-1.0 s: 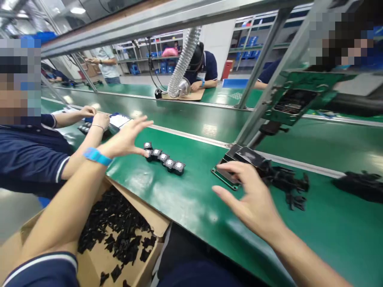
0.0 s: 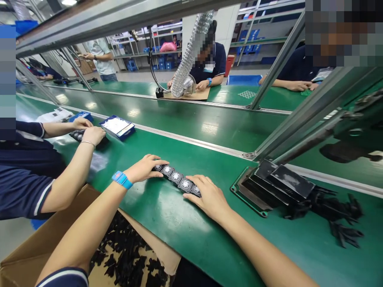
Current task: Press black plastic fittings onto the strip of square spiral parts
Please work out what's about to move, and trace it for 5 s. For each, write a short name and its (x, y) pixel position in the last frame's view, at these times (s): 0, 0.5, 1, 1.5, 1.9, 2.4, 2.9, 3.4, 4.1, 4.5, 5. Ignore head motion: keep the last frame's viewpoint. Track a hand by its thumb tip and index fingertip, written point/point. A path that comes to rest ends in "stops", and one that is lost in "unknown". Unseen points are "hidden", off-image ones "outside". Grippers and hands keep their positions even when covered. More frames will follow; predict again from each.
strip of square spiral parts: (175, 177) (255, 240) (289, 257) (288, 257) (283, 255) (290, 254) (287, 255) stops
black plastic fitting: (346, 234) (346, 234) (346, 234) (346, 234) (346, 234) outside outside outside outside outside outside
left hand: (163, 175)/(169, 162) (231, 235)/(235, 212) (231, 250)/(239, 211) (245, 252)/(260, 223) (263, 251)/(269, 225) outside outside outside outside outside outside/(379, 274)
right hand: (186, 194)/(186, 177) (298, 276)/(275, 241) outside/(356, 267) outside/(342, 268) outside/(370, 258) outside/(377, 254) outside outside outside outside outside/(379, 218)

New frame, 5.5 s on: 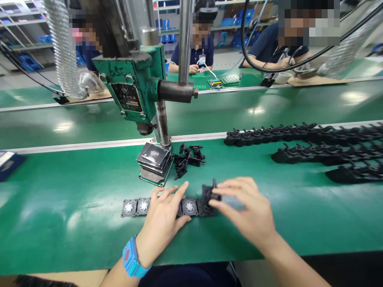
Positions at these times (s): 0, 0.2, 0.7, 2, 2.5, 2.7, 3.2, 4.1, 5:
black plastic fitting: (209, 195) (189, 208) stops
black plastic fitting: (198, 159) (198, 159) (198, 159) (212, 181) (169, 208) (169, 208) (170, 208) (172, 206) (172, 206)
black plastic fitting: hidden hidden hidden (198, 159) (198, 159) (198, 159) (198, 159) (202, 160) (196, 191)
left hand: (183, 213)/(188, 182) (184, 211)/(186, 178) (187, 214)/(191, 197) (169, 213)/(175, 186) (169, 211)/(168, 174) (167, 211)/(170, 175) (167, 211)/(172, 175) (160, 216)/(161, 188) (156, 219)/(156, 198)
right hand: (214, 194)/(215, 188) (191, 209)/(191, 205) (187, 207)/(189, 204) (211, 184)/(212, 178) (171, 207)/(170, 203) (171, 208)/(170, 205) (171, 207)/(171, 204) (205, 162)/(204, 159) (199, 194)/(202, 186)

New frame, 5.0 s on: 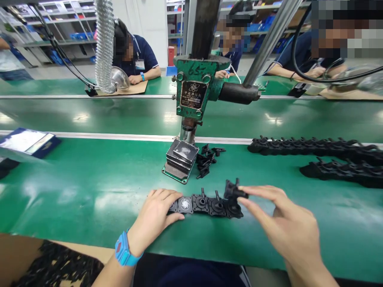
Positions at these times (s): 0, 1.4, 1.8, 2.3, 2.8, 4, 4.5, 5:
black plastic fitting: (233, 191) (185, 204) stops
black plastic fitting: (203, 170) (204, 167) (224, 180) (218, 184) (223, 192) (169, 204) stops
left hand: (183, 213)/(183, 193) (184, 214)/(185, 196) (169, 218)/(168, 188) (167, 216)/(170, 191) (169, 215)/(172, 190) (169, 213)/(166, 178) (170, 215)/(171, 186) (172, 214)/(173, 196)
right hand: (238, 195)/(239, 187) (211, 168)/(205, 164) (229, 182)/(229, 186) (234, 192)/(224, 187) (229, 185)/(218, 178) (169, 201)/(170, 199) (169, 200)/(169, 200) (226, 156)/(220, 154)

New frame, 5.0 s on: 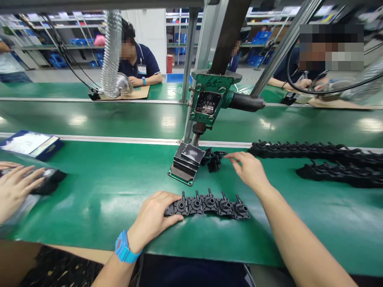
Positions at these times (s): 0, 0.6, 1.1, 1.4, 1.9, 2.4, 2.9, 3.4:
black plastic fitting: (220, 155) (234, 159) (178, 206) (161, 207) (162, 206) (163, 206) (162, 207) (166, 207)
left hand: (183, 215)/(182, 197) (181, 219)/(179, 193) (166, 214)/(164, 185) (166, 214)/(159, 178) (166, 213)/(162, 181) (167, 214)/(163, 185) (168, 215)/(167, 203) (168, 215)/(170, 198)
right hand: (231, 160)/(224, 158) (232, 161)/(233, 164) (191, 207)/(184, 204) (170, 207)/(159, 199) (175, 204)/(162, 198) (172, 207)/(162, 197) (172, 206)/(166, 204) (210, 208)/(207, 195)

